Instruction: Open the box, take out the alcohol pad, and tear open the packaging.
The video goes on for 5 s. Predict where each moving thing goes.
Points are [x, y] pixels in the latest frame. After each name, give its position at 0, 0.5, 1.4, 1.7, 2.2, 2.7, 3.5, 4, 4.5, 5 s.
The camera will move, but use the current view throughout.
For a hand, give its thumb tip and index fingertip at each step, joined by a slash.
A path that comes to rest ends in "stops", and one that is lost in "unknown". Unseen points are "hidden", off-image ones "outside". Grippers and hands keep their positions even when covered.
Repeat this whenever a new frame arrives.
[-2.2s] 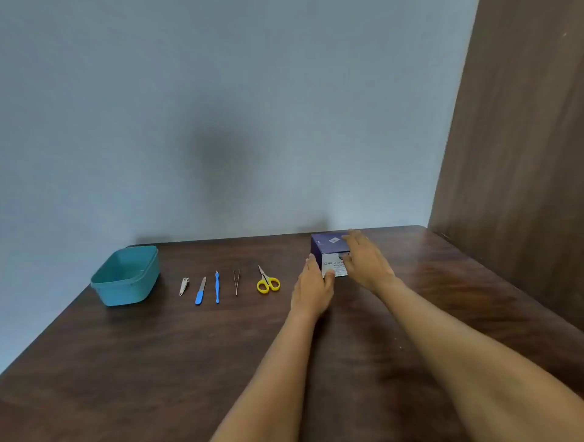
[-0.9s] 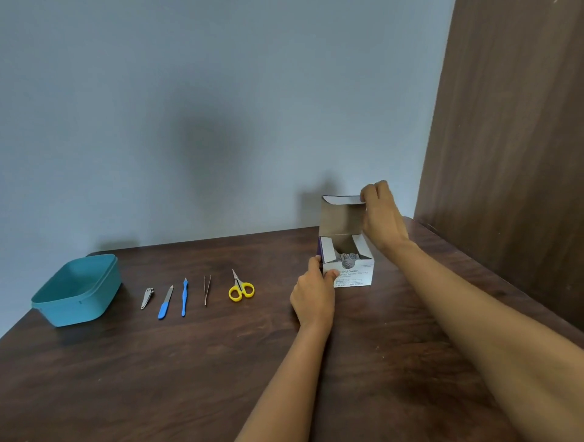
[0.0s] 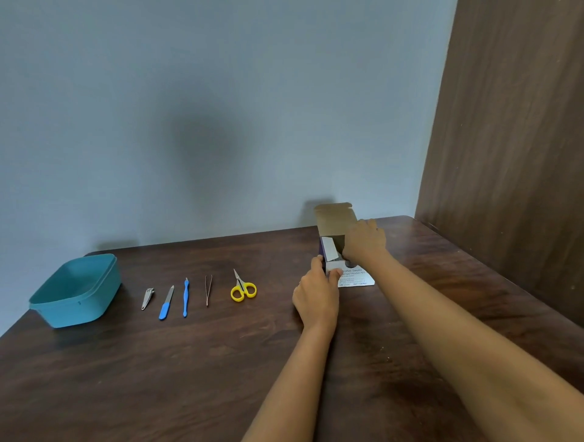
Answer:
alcohol pad wrapper: hidden [339, 247] [297, 294] [298, 289] [299, 290] [294, 289] [299, 290] [300, 295] [305, 303] [301, 307]
left hand: [335, 266]/[320, 257] [313, 261]/[314, 259] [293, 293]/[295, 289] [297, 290]/[299, 283] [296, 287]/[297, 287] [293, 285]/[292, 282] [293, 284]/[296, 276] [292, 286]/[297, 284] [299, 292]/[306, 290] [288, 295]/[296, 293]
right hand: [350, 250]/[354, 231] [347, 247]/[344, 259] [304, 296]/[308, 290] [302, 291]/[304, 286] [303, 292]/[306, 278] [303, 287]/[304, 285] [302, 287]/[302, 279] [311, 281]/[302, 284] [311, 296]/[311, 295] [315, 293]/[312, 301]

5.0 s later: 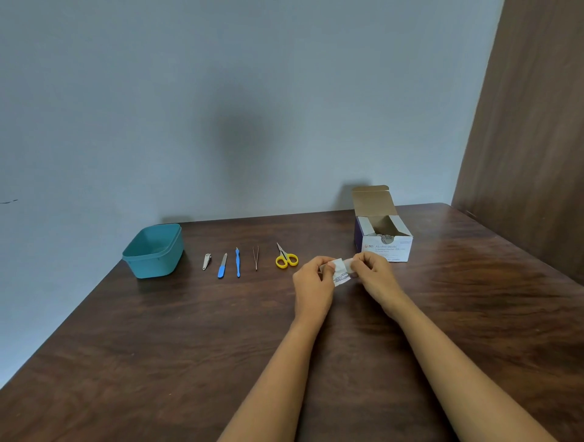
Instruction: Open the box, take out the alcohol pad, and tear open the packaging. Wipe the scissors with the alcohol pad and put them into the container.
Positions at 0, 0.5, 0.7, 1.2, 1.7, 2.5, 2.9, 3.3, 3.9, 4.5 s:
alcohol pad wrapper: [339, 272] [323, 285] stops
white alcohol pad: [349, 265] [350, 260] [346, 260] [345, 259] [349, 250] [305, 276] [303, 280] [309, 281] [299, 317] [295, 320]
yellow-handled scissors: [285, 256] [285, 256] [287, 255] [291, 251] [295, 247] [286, 271] [285, 272] [293, 268] [278, 299] [267, 299]
left hand: [329, 261]/[336, 261] [300, 257]/[293, 252] [292, 248]/[281, 252] [296, 256]/[273, 252] [297, 253]/[288, 250] [291, 278]/[282, 276] [289, 279]/[282, 275] [284, 273]/[283, 268] [254, 263]/[261, 263] [249, 258]/[259, 258]
right hand: [353, 263]/[350, 269] [357, 260]/[361, 252] [350, 260]/[353, 251] [348, 259]/[349, 252] [352, 253]/[354, 245] [305, 277]/[306, 275] [308, 275]/[302, 276] [304, 283]/[310, 276] [294, 318]/[295, 312] [295, 322]/[291, 317]

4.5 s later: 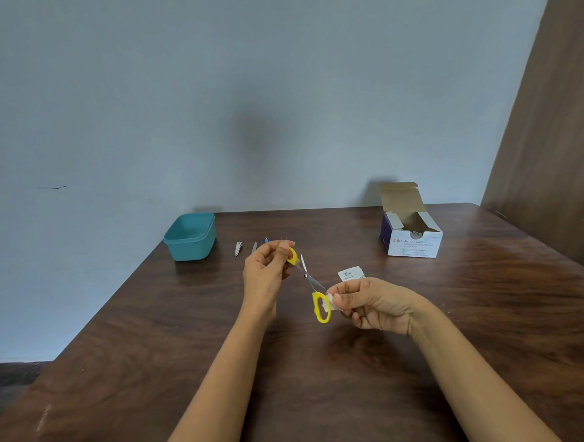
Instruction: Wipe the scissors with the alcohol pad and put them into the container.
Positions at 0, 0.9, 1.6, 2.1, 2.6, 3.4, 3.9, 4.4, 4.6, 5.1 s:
white alcohol pad: [330, 303] [320, 294] [313, 301] [322, 294] [318, 295] [313, 278] [316, 273] stops
yellow-handled scissors: [308, 279] [321, 292] [312, 294] [314, 288] [316, 289] [322, 291] [328, 294] [324, 285] [328, 289] [326, 284]
left hand: [285, 244]/[294, 244] [299, 253]/[302, 252] [289, 269]/[294, 271] [287, 261]/[293, 267] [288, 262]/[294, 267] [294, 264]/[299, 270] [304, 269]/[307, 275] [294, 261]/[299, 268] [300, 266]/[305, 269] [300, 265]/[304, 268]
right hand: [330, 304]/[325, 300] [325, 292]/[320, 298] [318, 295]/[316, 302] [325, 294]/[326, 299] [320, 292]/[321, 299] [316, 282]/[313, 282] [321, 272]/[318, 277] stops

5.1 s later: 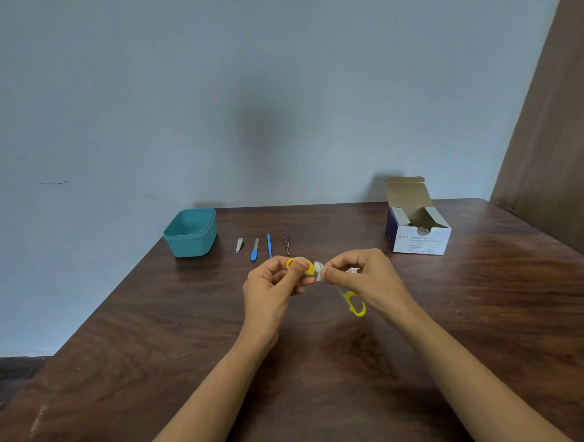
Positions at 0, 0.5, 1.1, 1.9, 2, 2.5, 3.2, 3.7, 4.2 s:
white alcohol pad: [319, 271] [319, 264] [327, 241] [329, 256] [331, 254] [327, 252] [337, 247] [350, 242] [340, 245]
yellow-handled scissors: [330, 282] [318, 273] [348, 288] [335, 255] [337, 252] [331, 253] [336, 252] [344, 256] [336, 256]
left hand: [302, 262]/[307, 265] [308, 264]/[306, 264] [316, 269]/[314, 271] [308, 271]/[306, 273] [315, 273]/[312, 276] [329, 282]/[328, 286] [329, 282]/[327, 288] [337, 283]/[336, 286] [332, 284]/[330, 289]
right hand: [323, 273]/[322, 275] [319, 266]/[321, 274] [329, 245]/[327, 248] [326, 262]/[326, 260] [329, 258]/[329, 258] [328, 254]/[328, 253] [336, 249]/[331, 250] [345, 238]/[345, 252] [336, 245]/[333, 251]

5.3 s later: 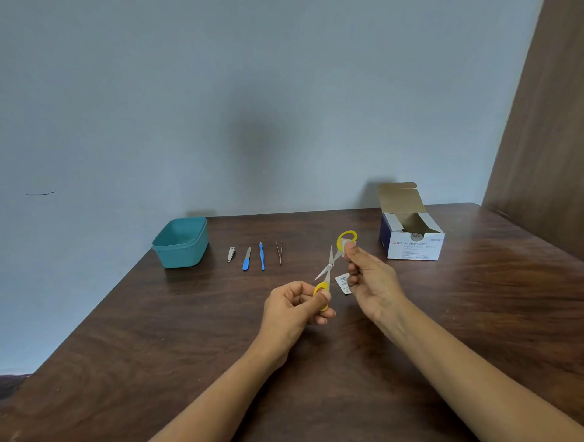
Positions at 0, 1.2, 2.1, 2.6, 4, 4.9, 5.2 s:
white alcohol pad: [348, 245] [367, 256] [353, 284] [332, 290] [321, 286] [362, 244] [363, 237]
yellow-handled scissors: [331, 264] [324, 261] [326, 263] [326, 266] [317, 264] [318, 251] [332, 261]
left hand: [327, 292]/[326, 299] [301, 277]/[303, 277] [309, 278]/[308, 282] [311, 278]/[311, 283] [300, 274]/[302, 276] [297, 271]/[297, 274] [313, 282]/[309, 292]
right hand: [342, 246]/[343, 248] [360, 247]/[363, 255] [349, 281]/[351, 287] [328, 287]/[324, 295] [315, 286]/[311, 294] [364, 238]/[355, 246] [364, 231]/[363, 240]

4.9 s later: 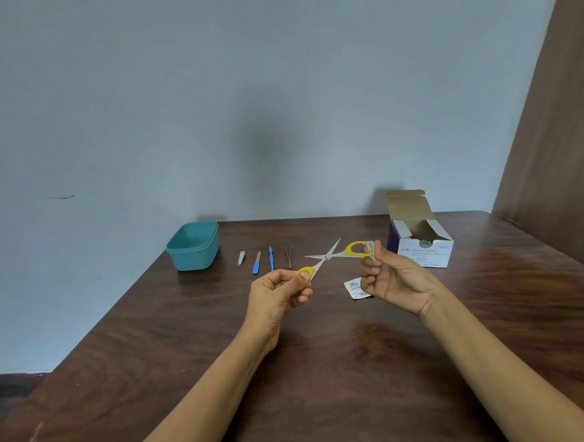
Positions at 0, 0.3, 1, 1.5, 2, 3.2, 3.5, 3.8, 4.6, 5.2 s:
white alcohol pad: [371, 250] [372, 243] [340, 264] [329, 270] [332, 272] [327, 277] [326, 280] [327, 284] [320, 318] [323, 312]
yellow-handled scissors: [328, 256] [342, 266] [339, 266] [336, 263] [340, 265] [331, 259] [334, 259] [336, 258] [307, 293] [306, 290]
left hand: [307, 275]/[307, 278] [323, 286]/[319, 296] [324, 290]/[319, 300] [323, 286]/[321, 296] [322, 285]/[322, 290] [322, 281]/[321, 293] [321, 283]/[321, 293] [320, 285]/[323, 292] [298, 259]/[303, 258] [288, 253]/[292, 254]
right hand: [374, 244]/[364, 251] [374, 237]/[372, 246] [339, 266]/[334, 264] [325, 272]/[323, 272] [328, 273]/[326, 275] [322, 276]/[319, 281] [323, 278]/[316, 289] [323, 284]/[313, 289] [316, 320]/[318, 327] [316, 317]/[320, 325]

